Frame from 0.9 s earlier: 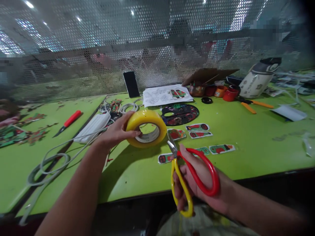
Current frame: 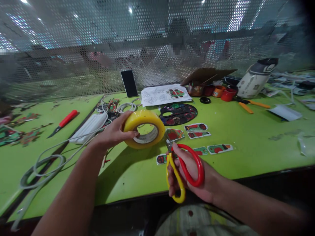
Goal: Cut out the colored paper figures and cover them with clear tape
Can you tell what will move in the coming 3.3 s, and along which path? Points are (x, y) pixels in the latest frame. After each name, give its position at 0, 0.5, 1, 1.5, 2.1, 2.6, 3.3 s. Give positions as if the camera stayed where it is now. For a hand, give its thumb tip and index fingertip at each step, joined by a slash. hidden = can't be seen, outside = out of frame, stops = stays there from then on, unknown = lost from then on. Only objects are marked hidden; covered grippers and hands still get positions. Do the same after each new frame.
yellowish roll of clear tape: (144, 129) (142, 130) (142, 129) (140, 129) (139, 129) (137, 128) (127, 120)
red and yellow handled scissors: (180, 165) (178, 158) (244, 143) (247, 128) stops
left hand: (139, 134)/(139, 119) (138, 132)/(137, 119) (138, 133)/(137, 120) (136, 132)/(136, 120) (133, 132)/(135, 121) (130, 133)/(131, 118) (121, 131)/(118, 114)
right hand: (175, 142)/(172, 163) (172, 135)/(172, 154) (228, 141)/(226, 135) (187, 127)/(181, 128) (157, 141)/(159, 140) (157, 139)/(155, 140) (160, 134)/(161, 138)

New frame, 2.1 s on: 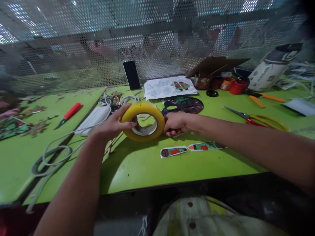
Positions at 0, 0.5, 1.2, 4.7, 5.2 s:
yellowish roll of clear tape: (143, 122) (140, 121) (131, 111) (150, 120) (151, 122)
left hand: (137, 125)/(138, 113) (133, 126)/(135, 110) (125, 123)/(121, 105) (162, 117)/(159, 110) (165, 118)/(159, 115)
right hand: (161, 135)/(163, 134) (161, 133)/(159, 133) (165, 127)/(167, 131) (213, 113)/(207, 111) (212, 114)/(205, 111)

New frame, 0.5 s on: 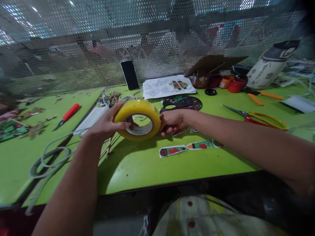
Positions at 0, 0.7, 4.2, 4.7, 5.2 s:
yellowish roll of clear tape: (138, 121) (127, 111) (147, 120) (149, 122) (157, 123)
left hand: (131, 126)/(132, 110) (121, 123)/(117, 106) (160, 117)/(157, 110) (163, 117)/(157, 114) (178, 117)/(168, 117)
right hand: (159, 132)/(157, 133) (162, 126)/(164, 130) (211, 112)/(205, 109) (210, 113)/(203, 110) (209, 114)/(202, 109)

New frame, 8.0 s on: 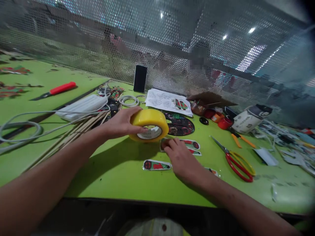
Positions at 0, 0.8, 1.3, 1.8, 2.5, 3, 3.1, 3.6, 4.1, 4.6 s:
yellowish roll of clear tape: (149, 126) (148, 124) (152, 122) (150, 120) (149, 121) (138, 114) (138, 114) (142, 112) (148, 112) (150, 131)
red and yellow handled scissors: (234, 160) (238, 159) (184, 204) (173, 189) (173, 175) (167, 175) (167, 188) (232, 152) (235, 151) (235, 151)
left hand: (146, 130)/(146, 118) (142, 131)/(146, 116) (151, 121)/(149, 114) (149, 115)/(146, 111) (150, 115)/(146, 112) (139, 109)/(135, 104) (137, 109)/(134, 104) (136, 109)/(135, 105) (135, 113)/(137, 107) (131, 139)/(142, 116)
right hand: (170, 153)/(162, 150) (234, 161)/(228, 149) (183, 180)/(163, 191) (180, 156)/(156, 169) (177, 147)/(159, 160) (175, 148)/(154, 164) (173, 156)/(151, 171) (228, 150)/(225, 145) (162, 128)/(159, 136) (172, 131)/(173, 137)

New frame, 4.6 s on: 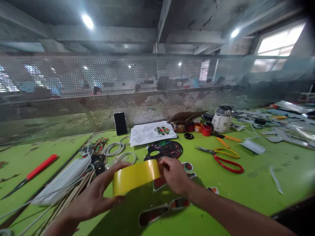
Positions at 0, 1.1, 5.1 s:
yellowish roll of clear tape: (137, 178) (117, 202) (122, 198)
left hand: (120, 196)/(126, 166) (133, 180)/(143, 163) (137, 171)/(143, 173)
right hand: (158, 168)/(160, 173) (140, 176)/(139, 172) (156, 128)/(153, 125)

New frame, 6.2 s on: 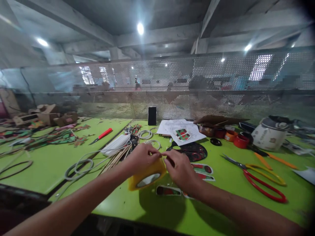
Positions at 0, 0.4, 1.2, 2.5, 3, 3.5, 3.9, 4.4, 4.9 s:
yellowish roll of clear tape: (146, 174) (149, 187) (157, 181) (238, 144) (244, 147) (256, 154) stops
left hand: (159, 155)/(161, 159) (154, 170)/(156, 175) (157, 174)/(161, 174) (159, 147)/(160, 141) (164, 155)/(168, 152) (167, 155)/(169, 155) (171, 164)/(172, 168) (173, 191)/(174, 186) (166, 187)/(167, 181)
right hand: (166, 160)/(159, 155) (160, 180)/(156, 178) (163, 176)/(164, 163) (233, 137)/(228, 131) (244, 144)/(234, 137) (258, 157)/(245, 148) (244, 159)/(236, 154) (232, 197)/(225, 192) (231, 197)/(227, 188)

